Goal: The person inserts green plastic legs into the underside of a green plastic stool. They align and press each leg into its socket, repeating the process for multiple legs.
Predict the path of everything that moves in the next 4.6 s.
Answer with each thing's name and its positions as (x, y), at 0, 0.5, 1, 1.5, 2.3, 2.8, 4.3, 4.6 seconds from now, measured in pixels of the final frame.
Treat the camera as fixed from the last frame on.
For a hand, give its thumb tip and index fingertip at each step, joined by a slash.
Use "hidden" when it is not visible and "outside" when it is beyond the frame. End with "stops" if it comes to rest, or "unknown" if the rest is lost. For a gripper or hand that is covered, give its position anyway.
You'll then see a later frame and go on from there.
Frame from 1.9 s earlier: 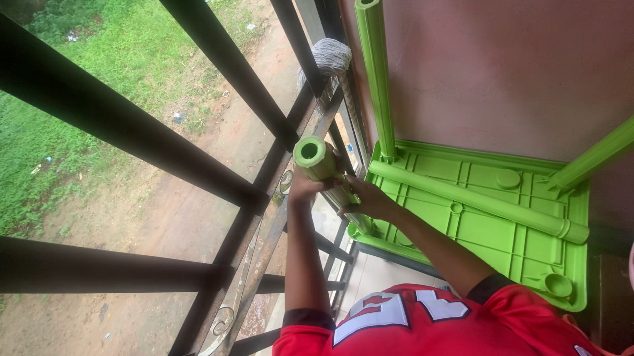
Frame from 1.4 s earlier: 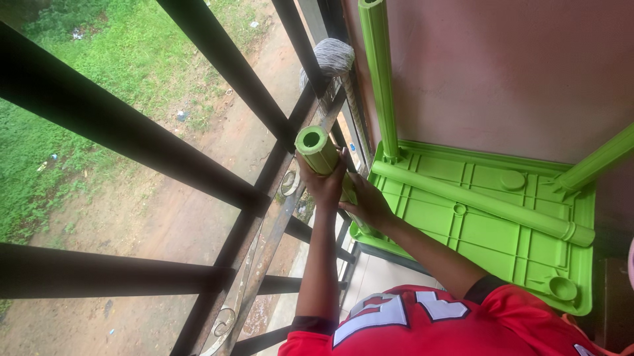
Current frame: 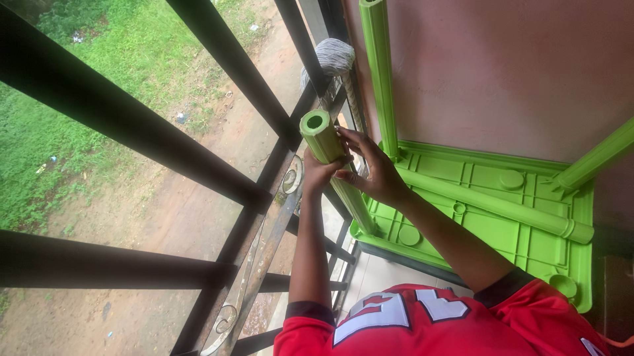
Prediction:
left hand: (345, 157)/(337, 136) (347, 144)/(321, 135) (350, 158)/(336, 136) (355, 155)/(335, 135) (354, 167)/(343, 145) (354, 169)/(346, 153) unknown
right hand: (336, 177)/(342, 128) (319, 158)/(324, 102) (323, 157)/(322, 103) (317, 145)/(300, 96) (299, 145)/(310, 116) (305, 149)/(301, 123) (294, 119)/(288, 107) (286, 131)/(284, 108)

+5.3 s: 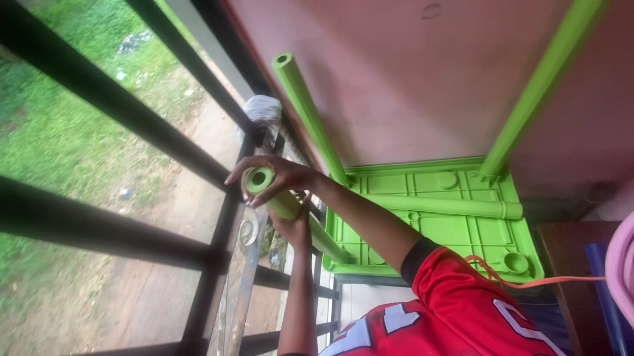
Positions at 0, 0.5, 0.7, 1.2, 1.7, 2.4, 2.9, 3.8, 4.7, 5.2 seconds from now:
green plastic stool leg: (295, 214) (299, 219) (297, 222) (297, 216) (297, 218) (295, 223) (291, 218) (300, 216) (299, 223) (298, 228)
left hand: (305, 201)/(279, 194) (304, 202)/(281, 196) (308, 203)/(286, 194) (314, 204)/(296, 194) (316, 212)/(308, 202) (310, 206)/(288, 196) (311, 205)/(285, 198) (320, 201)/(293, 189) (321, 213)/(296, 197) (318, 210)/(288, 212)
right hand: (252, 205)/(232, 179) (246, 195)/(248, 173) (244, 201)/(243, 167) (250, 205)/(241, 169) (255, 214)/(237, 178) (250, 205)/(251, 181) (243, 207)/(241, 174) (254, 194)/(259, 161) (258, 210)/(256, 180) (271, 230)/(251, 203)

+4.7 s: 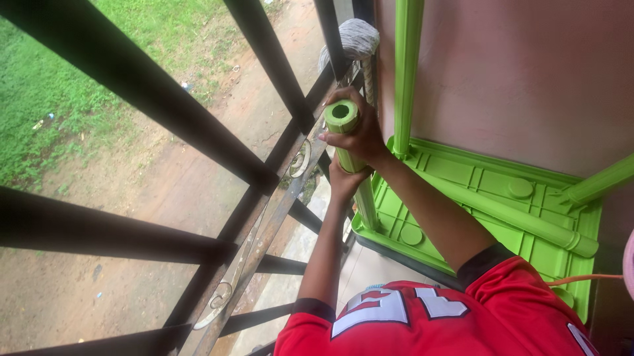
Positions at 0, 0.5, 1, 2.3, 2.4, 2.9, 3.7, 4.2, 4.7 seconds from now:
green plastic stool leg: (353, 167) (351, 171) (353, 167) (354, 161) (354, 163) (352, 155) (373, 166) (358, 168) (357, 167)
left hand: (374, 166)/(354, 142) (371, 162)/(341, 154) (370, 158)/(352, 142) (378, 156)/(350, 147) (377, 163)/(350, 144) (376, 152)/(345, 134) (392, 167)/(365, 142) (378, 164)/(347, 143) (374, 162)/(342, 143)
right hand: (322, 138)/(332, 105) (331, 161)/(321, 126) (317, 128)/(343, 98) (328, 140)/(328, 111) (337, 149)/(321, 122) (323, 136)/(322, 100) (353, 141)/(362, 108) (333, 146)/(344, 105) (343, 143)/(340, 96)

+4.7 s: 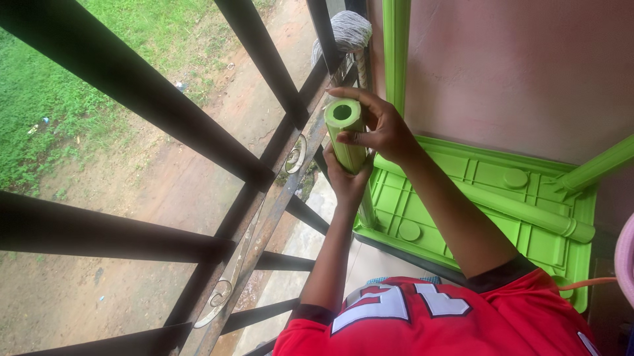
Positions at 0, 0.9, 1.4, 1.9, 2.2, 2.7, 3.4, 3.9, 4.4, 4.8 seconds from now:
green plastic stool leg: (354, 164) (356, 168) (349, 177) (352, 170) (352, 169) (356, 168) (360, 166) (357, 169) stops
left hand: (371, 158)/(338, 140) (364, 164)/(343, 136) (361, 162)/(333, 143) (361, 158)/(336, 139) (361, 151)/(332, 136) (363, 145)/(339, 133) (372, 150)/(334, 136) (369, 156)/(352, 128) (365, 164)/(357, 133) (367, 147)/(334, 128)
right hand: (339, 141)/(334, 93) (349, 139)/(332, 97) (321, 160)/(327, 111) (338, 145)/(312, 111) (332, 140)/(315, 107) (334, 139)/(310, 95) (333, 146)/(310, 94) (316, 126)/(325, 98) (322, 134)/(315, 97) (312, 121)/(323, 97)

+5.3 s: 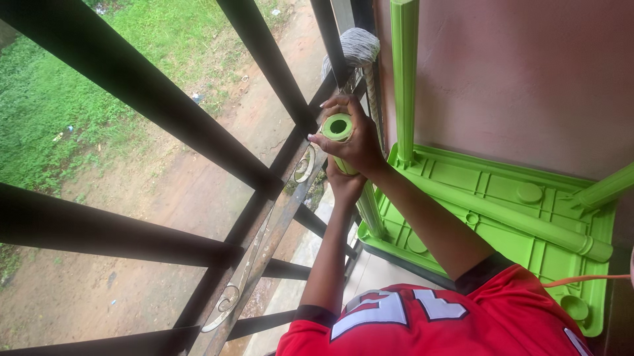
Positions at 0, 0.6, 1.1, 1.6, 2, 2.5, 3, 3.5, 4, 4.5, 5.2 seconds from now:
left hand: (372, 161)/(345, 136) (369, 162)/(345, 142) (361, 157)/(327, 150) (360, 154)/(329, 142) (353, 156)/(321, 146) (359, 163)/(335, 150) (363, 176)/(356, 160) (369, 177)/(347, 155) (371, 179)/(346, 157) (367, 179)/(352, 161) (366, 181)/(354, 167)
right hand: (314, 139)/(328, 107) (318, 142)/(313, 116) (310, 138)/(314, 113) (309, 148)/(325, 110) (310, 151)/(314, 123) (312, 161)/(316, 128) (321, 161)/(312, 133) (319, 156)/(319, 127) (316, 148)/(324, 123) (329, 161)/(346, 128) (408, 273)/(411, 249)

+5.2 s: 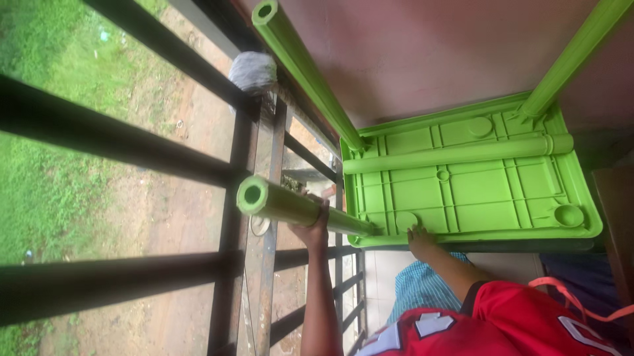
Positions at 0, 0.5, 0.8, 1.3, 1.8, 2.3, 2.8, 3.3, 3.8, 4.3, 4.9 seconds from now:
left hand: (328, 202)/(309, 194) (335, 226)/(317, 205) (329, 208)/(288, 198) (324, 224)/(302, 204) (318, 202)/(274, 195) (307, 215)/(281, 204) (307, 201)/(256, 189) (299, 226)/(277, 211) (297, 195)/(256, 188) (273, 224)/(277, 213) (289, 205)/(254, 192)
right hand: (414, 248)/(406, 223) (417, 237)/(406, 220) (417, 238)/(405, 222) (416, 237)/(404, 220) (401, 232)/(394, 216) (389, 236)/(372, 227) (389, 234)/(374, 225) (390, 235)/(371, 228) stops

